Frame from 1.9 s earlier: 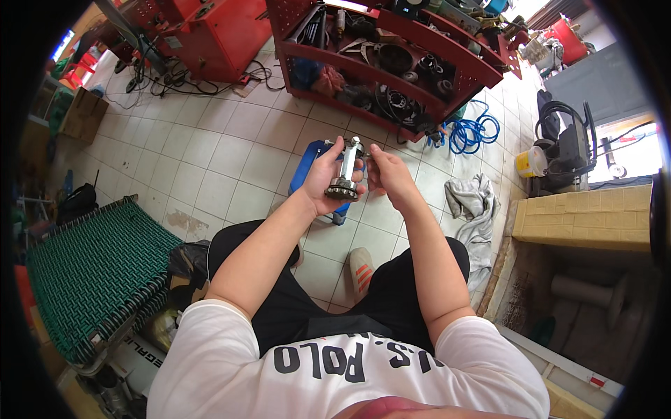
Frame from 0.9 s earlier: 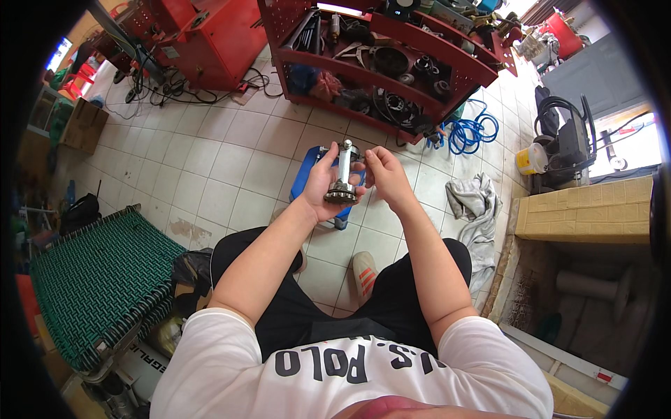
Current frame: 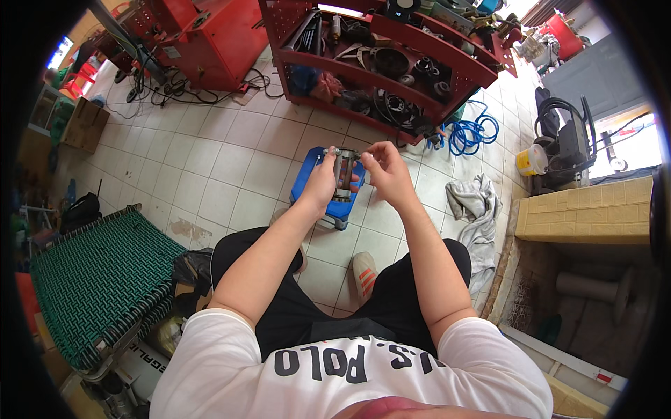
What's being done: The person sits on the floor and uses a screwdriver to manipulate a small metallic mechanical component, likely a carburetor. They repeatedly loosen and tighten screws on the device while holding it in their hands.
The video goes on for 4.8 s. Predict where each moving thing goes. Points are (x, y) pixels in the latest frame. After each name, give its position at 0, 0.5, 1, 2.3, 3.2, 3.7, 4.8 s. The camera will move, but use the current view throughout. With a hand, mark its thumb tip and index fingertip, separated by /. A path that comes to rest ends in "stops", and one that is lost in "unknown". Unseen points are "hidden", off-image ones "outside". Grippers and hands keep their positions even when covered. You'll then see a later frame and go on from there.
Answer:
right hand: (365, 153)/(368, 158) (368, 154)/(367, 164) (372, 149)/(369, 163) (375, 148)/(373, 177) (373, 153)/(378, 180) (365, 157)/(369, 172) (360, 155)/(368, 167)

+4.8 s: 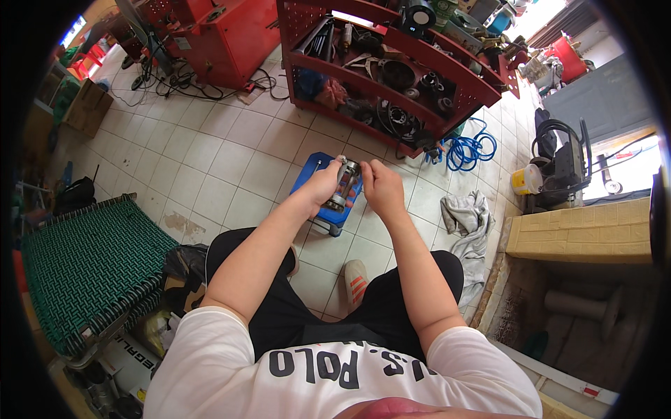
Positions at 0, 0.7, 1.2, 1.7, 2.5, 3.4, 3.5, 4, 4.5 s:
metal mechanical component: (344, 183) (349, 179) (347, 182) (349, 185) (349, 179) (344, 185) (343, 186) (339, 178) (341, 160)
left hand: (339, 158)/(356, 180) (340, 152)/(356, 172) (339, 156)/(359, 178) (339, 153)/(360, 181) (349, 155)/(354, 176) (341, 150)/(354, 183) (341, 150)/(353, 183) (341, 148)/(341, 180) (349, 159)/(334, 171)
right hand: (363, 163)/(370, 175) (371, 159)/(371, 172) (367, 159)/(370, 172) (368, 160)/(367, 174) (370, 158)/(369, 185) (360, 165)/(359, 176) (358, 166)/(359, 177) (357, 165)/(357, 185) (368, 163)/(367, 181)

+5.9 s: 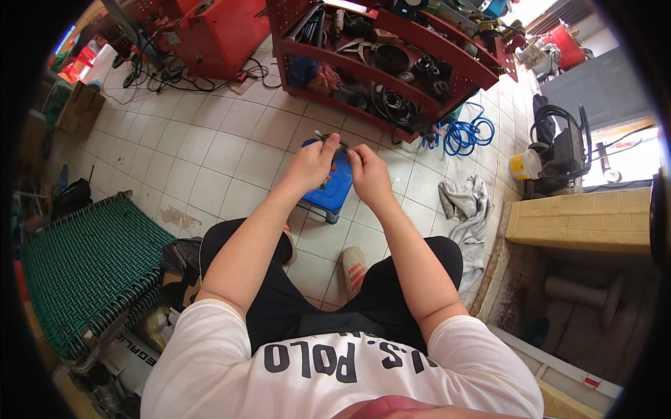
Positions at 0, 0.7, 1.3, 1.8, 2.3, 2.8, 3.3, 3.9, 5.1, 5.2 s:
left hand: (336, 135)/(330, 162) (333, 133)/(328, 159) (333, 134)/(331, 163) (347, 146)/(336, 158) stops
right hand: (351, 151)/(352, 157) (351, 152)/(353, 156) (352, 149)/(349, 165) (354, 152)/(355, 153) (363, 143)/(358, 159) (364, 141)/(361, 162) (359, 147)/(360, 150) (361, 140)/(359, 157) (355, 153)/(355, 152) (354, 152)/(355, 149)

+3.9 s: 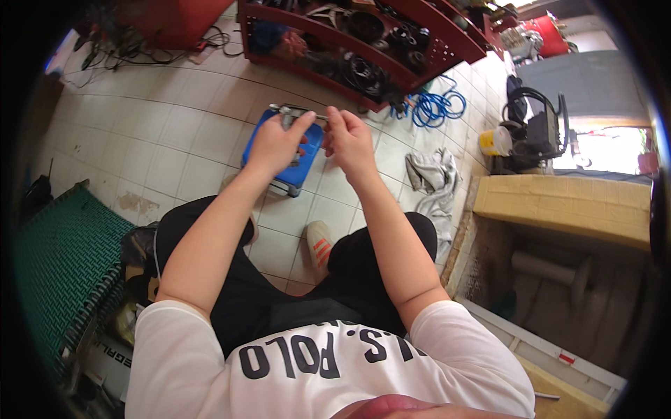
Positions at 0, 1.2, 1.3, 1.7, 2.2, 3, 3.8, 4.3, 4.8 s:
metal mechanical component: (288, 119) (288, 118) (288, 115) (285, 119) (287, 120) (292, 140) (291, 132) stops
thin metal screwdriver-like rod: (321, 118) (319, 119) (322, 118) (312, 116) (316, 119) (324, 151) (317, 137) (318, 136) (324, 138)
left hand: (313, 115)/(305, 126) (312, 117)/(299, 127) (311, 116)/(299, 126) (307, 117)/(297, 125) (308, 120)/(294, 129) (309, 147)/(296, 148) (311, 136)/(298, 140) stops
right hand: (331, 109)/(327, 128) (323, 124)/(322, 123) (321, 123)/(323, 118) (319, 119)/(314, 129) (321, 122)/(317, 130) (324, 148)/(323, 156) (321, 137)/(319, 142) (323, 132)/(317, 138) (320, 139)/(323, 139)

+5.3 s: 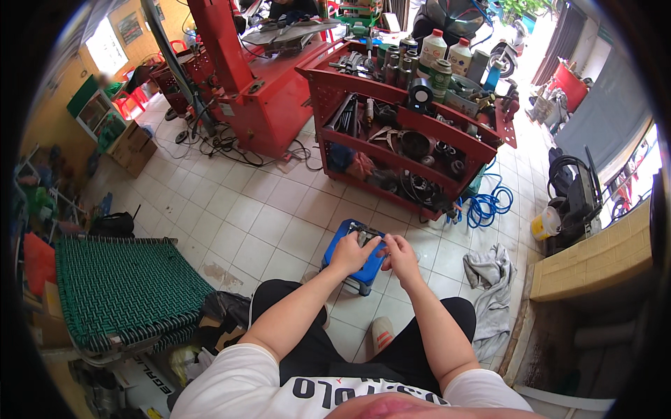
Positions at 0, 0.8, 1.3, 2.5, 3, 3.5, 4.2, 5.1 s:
metal mechanical component: (364, 237) (364, 237) (366, 238) (364, 238) (366, 239) (366, 239) (360, 236) (360, 252)
left hand: (378, 240)/(366, 243) (380, 239)/(369, 244) (380, 241)/(370, 245) (381, 239)/(372, 245) (381, 241)/(371, 246) (380, 241)/(369, 247) (376, 234)/(370, 240) (360, 232)/(371, 242)
right hand: (388, 236)/(384, 243) (386, 237)/(385, 241) (385, 239)/(384, 244) (384, 240)/(384, 243) (388, 237)/(382, 246) (384, 240)/(385, 244) (394, 233)/(394, 233) (387, 238)/(382, 236)

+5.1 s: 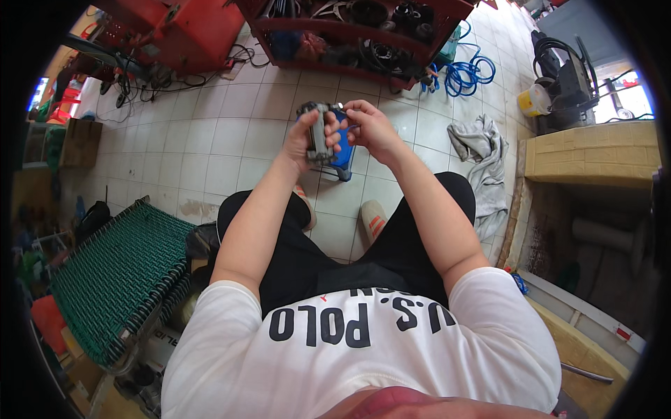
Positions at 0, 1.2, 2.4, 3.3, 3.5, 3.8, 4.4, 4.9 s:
metal mechanical component: (318, 134) (270, 100) (284, 105) (293, 105) (290, 105) (304, 112) (323, 133) (320, 126)
left hand: (311, 110)/(330, 120) (255, 84)/(274, 83) (269, 87)/(284, 87) (279, 86)/(295, 86) (277, 88)/(291, 87) (293, 90)/(314, 98) (323, 113)/(333, 126) (320, 106)/(334, 118)
right hand: (350, 112)/(344, 110) (314, 137)/(318, 128) outside (278, 21)/(290, 29) (294, 39)/(302, 36) (329, 66)/(345, 83) (343, 103)/(339, 121) outside

